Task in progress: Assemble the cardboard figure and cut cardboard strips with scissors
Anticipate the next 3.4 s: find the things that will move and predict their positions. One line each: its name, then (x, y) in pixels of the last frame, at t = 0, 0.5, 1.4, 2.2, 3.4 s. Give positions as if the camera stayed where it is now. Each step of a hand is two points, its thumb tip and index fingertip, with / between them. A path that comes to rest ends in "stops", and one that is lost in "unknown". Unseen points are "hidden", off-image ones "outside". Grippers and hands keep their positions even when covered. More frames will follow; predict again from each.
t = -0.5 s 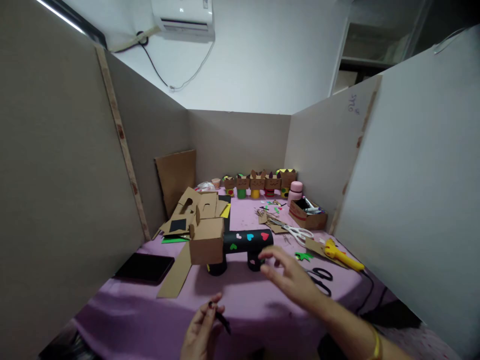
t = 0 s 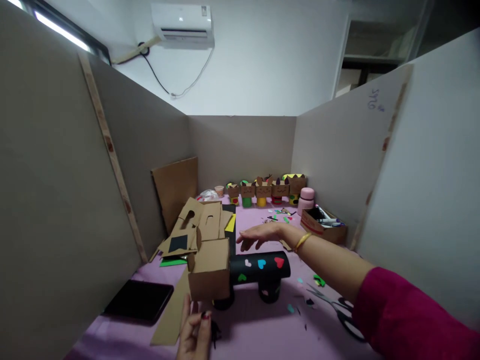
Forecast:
cardboard animal figure with black tube body: (234, 269) (237, 270) (254, 239) stops
black paper tassel tail: (215, 331) (217, 309) (219, 279) (244, 283) (251, 289)
left hand: (207, 316)/(206, 323) (206, 287)/(202, 293) (219, 263)/(216, 266) (246, 267)/(244, 272) (255, 289)/(254, 291)
right hand: (239, 235)/(239, 247) (248, 253)/(238, 254) (259, 223)/(257, 222) (264, 232)/(259, 234) (272, 285)/(271, 268)

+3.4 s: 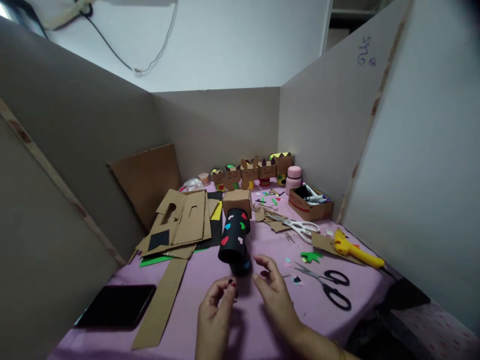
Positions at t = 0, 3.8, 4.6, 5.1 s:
black paper tassel tail: (231, 284) (234, 317) (222, 276) (230, 278)
yellow hot glue gun: (353, 250) (291, 336) (256, 300) (265, 296)
left hand: (234, 284)/(235, 285) (236, 319)/(237, 317) (230, 269)/(237, 266) (238, 272)/(244, 266)
right hand: (255, 276)/(254, 258) (281, 358)/(274, 359) (262, 296)/(253, 302) (270, 291)/(261, 299)

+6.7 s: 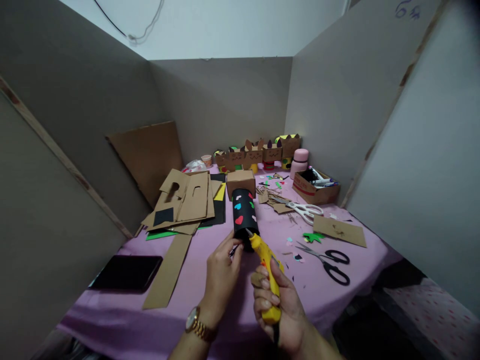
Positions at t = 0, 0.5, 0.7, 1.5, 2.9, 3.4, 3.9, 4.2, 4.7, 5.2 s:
black paper tassel tail: (233, 251) (232, 253) (232, 254) hidden (251, 267) (245, 260) (244, 255) stops
yellow hot glue gun: (269, 267) (272, 274) (292, 274) (351, 236) (353, 247) stops
left hand: (241, 246)/(247, 240) (242, 247)/(247, 243) (241, 248)/(245, 244) (246, 263)/(243, 259) (247, 256)/(246, 254) (233, 249)/(232, 244) (230, 238)/(229, 220) (231, 237)/(234, 219) (229, 237)/(235, 222) (233, 234)/(237, 221)
right hand: (273, 263)/(269, 276) (278, 270)/(272, 283) (295, 270)/(290, 283) (363, 249)/(355, 240) (308, 256)/(297, 250) (244, 249)/(242, 259) (238, 239)/(236, 244) (238, 235)/(234, 241) stops

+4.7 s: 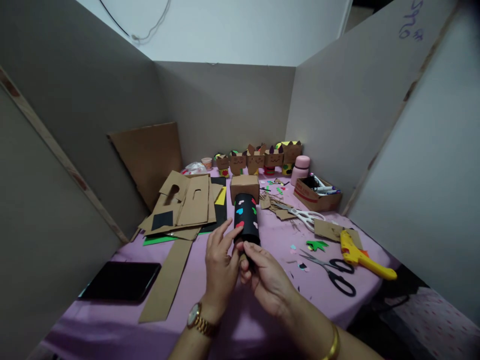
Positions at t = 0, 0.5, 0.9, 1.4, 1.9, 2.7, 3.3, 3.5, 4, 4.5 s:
black paper tassel tail: (251, 261) (251, 261) (252, 261) (251, 260) (250, 260) (251, 253) (249, 250) (251, 249) (250, 245) (232, 249)
left hand: (236, 243)/(242, 228) (240, 240)/(245, 227) (240, 240)/(245, 230) (240, 239)/(245, 229) (239, 240)/(244, 227) (241, 244)/(243, 228) (240, 239)/(244, 225) (241, 241)/(244, 225) (246, 242)/(252, 227) (244, 238)/(247, 225)
right hand: (244, 243)/(239, 247) (244, 242)/(239, 247) (244, 241)/(239, 246) (244, 240)/(239, 247) (244, 239)/(238, 245) (255, 233)/(240, 241) (256, 232)/(232, 245) (257, 231)/(235, 245) (258, 236)/(238, 252) (253, 244)/(256, 218)

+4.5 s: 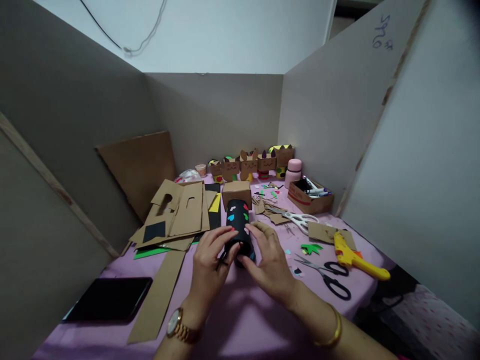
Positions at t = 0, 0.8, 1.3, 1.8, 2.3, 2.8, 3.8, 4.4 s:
black paper tassel tail: (223, 260) (223, 268) (226, 270) stops
left hand: (235, 248)/(238, 234) (237, 251)/(239, 237) (234, 258)/(236, 238) (231, 274)/(228, 255) (208, 276)/(218, 263) (219, 299)/(227, 305) outside (225, 270)/(222, 264)
right hand: (245, 253)/(246, 226) (242, 245)/(236, 230) (245, 248)/(238, 233) (254, 261)/(245, 250) (274, 260)/(267, 257) (256, 274)/(253, 274) outside (237, 283)/(230, 262)

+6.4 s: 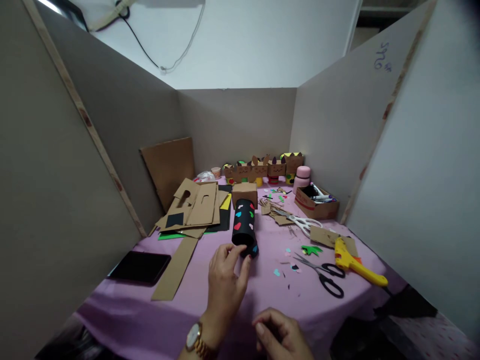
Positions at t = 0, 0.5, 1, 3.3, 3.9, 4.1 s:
cardboard animal figure with black tube body: (245, 217) (245, 217) (245, 217) (235, 245) (231, 239) hidden
left hand: (249, 261)/(250, 250) (259, 313)/(259, 335) unknown
right hand: (255, 322)/(250, 331) (266, 309)/(267, 332) (266, 315)/(270, 331) (252, 261)/(289, 239) (265, 250)/(270, 210) unknown

